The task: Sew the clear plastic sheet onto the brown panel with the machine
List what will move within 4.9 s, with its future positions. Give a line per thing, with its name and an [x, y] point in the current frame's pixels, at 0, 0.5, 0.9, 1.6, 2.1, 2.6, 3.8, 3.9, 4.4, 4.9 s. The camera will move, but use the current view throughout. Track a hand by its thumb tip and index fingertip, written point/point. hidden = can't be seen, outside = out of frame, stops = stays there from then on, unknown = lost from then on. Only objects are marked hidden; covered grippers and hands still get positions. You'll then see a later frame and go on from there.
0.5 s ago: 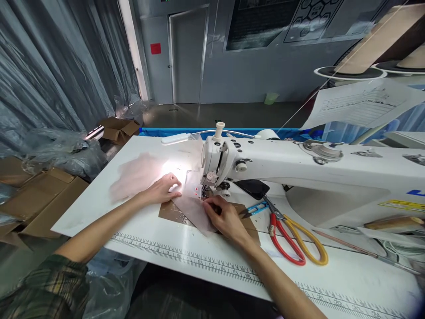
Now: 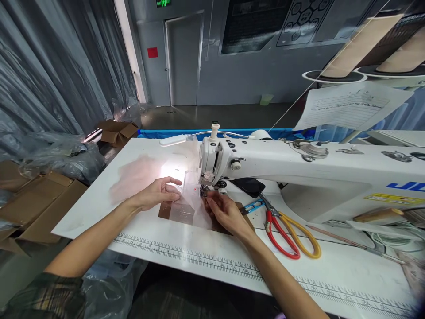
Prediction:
sheer pale pink strip: [191, 202] [190, 214] [187, 232] [189, 207] [191, 206] [193, 201] stops
left hand: [181, 196]/[181, 186] [187, 203]/[189, 196] [181, 212]/[183, 217] [185, 176]/[186, 174] [188, 183]/[196, 186] [199, 228]/[202, 198] [193, 210]/[192, 212] [193, 209]/[192, 212] [194, 211]/[192, 214] [194, 215]/[192, 216]
right hand: [206, 197]/[207, 199] [196, 213]/[188, 207] [207, 245]/[190, 227] [205, 199]/[204, 203] [207, 199]/[205, 201] [203, 203]/[206, 197] [209, 205]/[200, 200] [207, 207]/[197, 200] stops

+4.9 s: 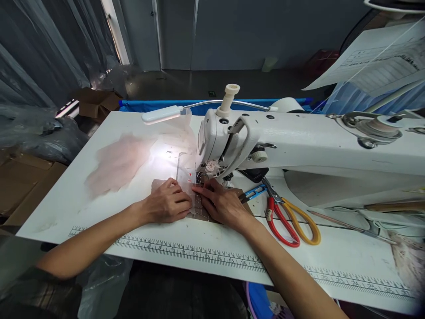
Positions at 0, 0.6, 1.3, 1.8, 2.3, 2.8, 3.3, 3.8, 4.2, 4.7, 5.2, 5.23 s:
sheer pale pink strip: [189, 191] [188, 191] [188, 192] [189, 193] [189, 189] [190, 185] [189, 180] [190, 178] [189, 177] [189, 170] stops
left hand: [189, 207]/[187, 207] [189, 207]/[185, 209] [187, 190]/[190, 185] [187, 192]/[192, 185] [191, 192]/[194, 180] [192, 192]/[194, 179] [193, 193]/[195, 180] [192, 196]/[196, 189] [193, 195]/[196, 185] [191, 184]/[189, 178] [193, 196]/[193, 196] [193, 196]/[193, 196]
right hand: [203, 197]/[193, 188] [208, 195]/[196, 188] [205, 205]/[191, 200] [206, 205]/[192, 200] [205, 201]/[194, 194] [206, 202]/[195, 194] [204, 202]/[194, 195] [205, 202]/[195, 194] [205, 199]/[195, 189] [214, 190]/[206, 182] [213, 187]/[209, 188] [213, 187]/[209, 187]

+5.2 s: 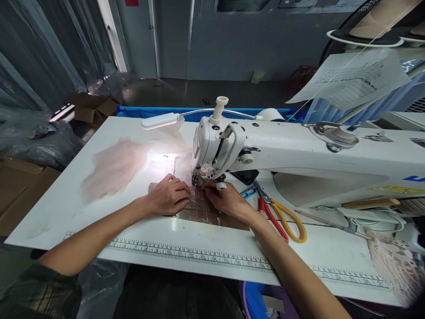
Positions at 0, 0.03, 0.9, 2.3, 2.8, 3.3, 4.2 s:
sheer pale pink strip: [185, 175] [185, 176] [185, 181] [184, 169] [184, 166] [183, 164] [178, 152]
left hand: [189, 198]/[189, 198] [190, 198]/[189, 198] [190, 199]/[188, 202] [190, 201]/[186, 190] [191, 200]/[188, 183] [190, 201]/[189, 181] [175, 159]/[183, 161]
right hand: [208, 189]/[204, 190] [208, 189]/[204, 190] [203, 198]/[192, 191] [201, 197]/[193, 188] [208, 187]/[204, 193] [209, 184]/[206, 186] [210, 186]/[208, 189]

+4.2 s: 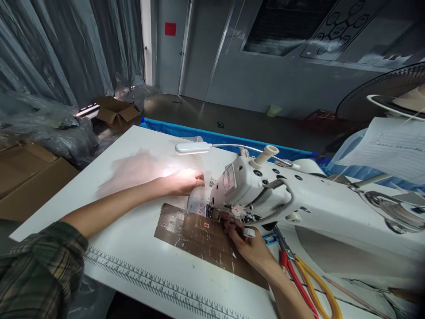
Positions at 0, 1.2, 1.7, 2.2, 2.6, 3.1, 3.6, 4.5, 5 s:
sheer pale pink strip: [196, 175] [188, 174] [188, 180] [184, 188] [180, 195] [179, 197] [191, 219] [185, 219] [181, 222]
left hand: [192, 183]/[200, 186] [184, 176]/[189, 175] [190, 183]/[195, 185] [183, 190]/[187, 189] [176, 198]/[188, 189] [175, 190]/[189, 178] [194, 216]/[197, 209] [185, 231]/[185, 231] [185, 245]/[186, 247]

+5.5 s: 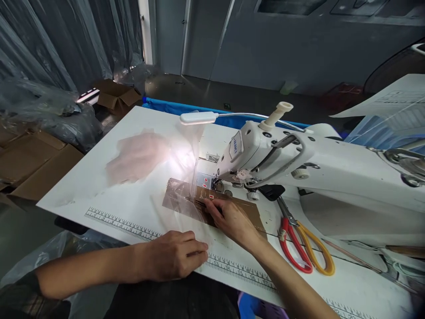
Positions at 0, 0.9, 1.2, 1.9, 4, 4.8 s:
sheer pale pink strip: [183, 213] [182, 203] [185, 211] [192, 196] [181, 204] [180, 206]
left hand: [200, 256]/[204, 256] [191, 182]/[187, 189] [209, 202]/[200, 196] [194, 169]/[205, 166] [208, 180]/[207, 178] [198, 171]/[200, 172]
right hand: [204, 199]/[211, 217] [211, 194]/[206, 187] [200, 184]/[194, 180] [209, 183]/[205, 183] unknown

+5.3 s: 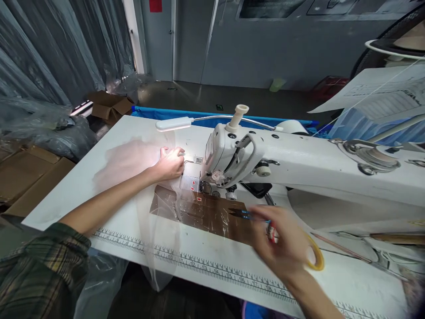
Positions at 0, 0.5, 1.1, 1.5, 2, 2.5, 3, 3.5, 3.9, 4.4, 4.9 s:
sheer pale pink strip: [166, 211] [168, 219] [168, 217] [165, 221] [166, 219] [164, 211] [158, 221] [177, 219] [185, 211] [186, 200] [185, 201]
left hand: [179, 166]/[178, 168] [196, 195]/[197, 186] [195, 188]/[197, 183] [192, 192]/[194, 195] [194, 187]/[197, 186] [185, 164]/[192, 156] [167, 197]/[154, 192] [192, 191]/[188, 192] [193, 207]/[190, 207] [191, 202]/[189, 196] [190, 201]/[189, 196]
right hand: [234, 215]/[225, 200] [206, 208]/[198, 197] [206, 205]/[200, 192] [206, 205]/[200, 192] [209, 207]/[200, 192] [211, 211]/[203, 199] [175, 246]/[166, 238] [184, 254]/[174, 236] [206, 212]/[196, 204] [196, 205]/[195, 204] [196, 206]/[196, 205]

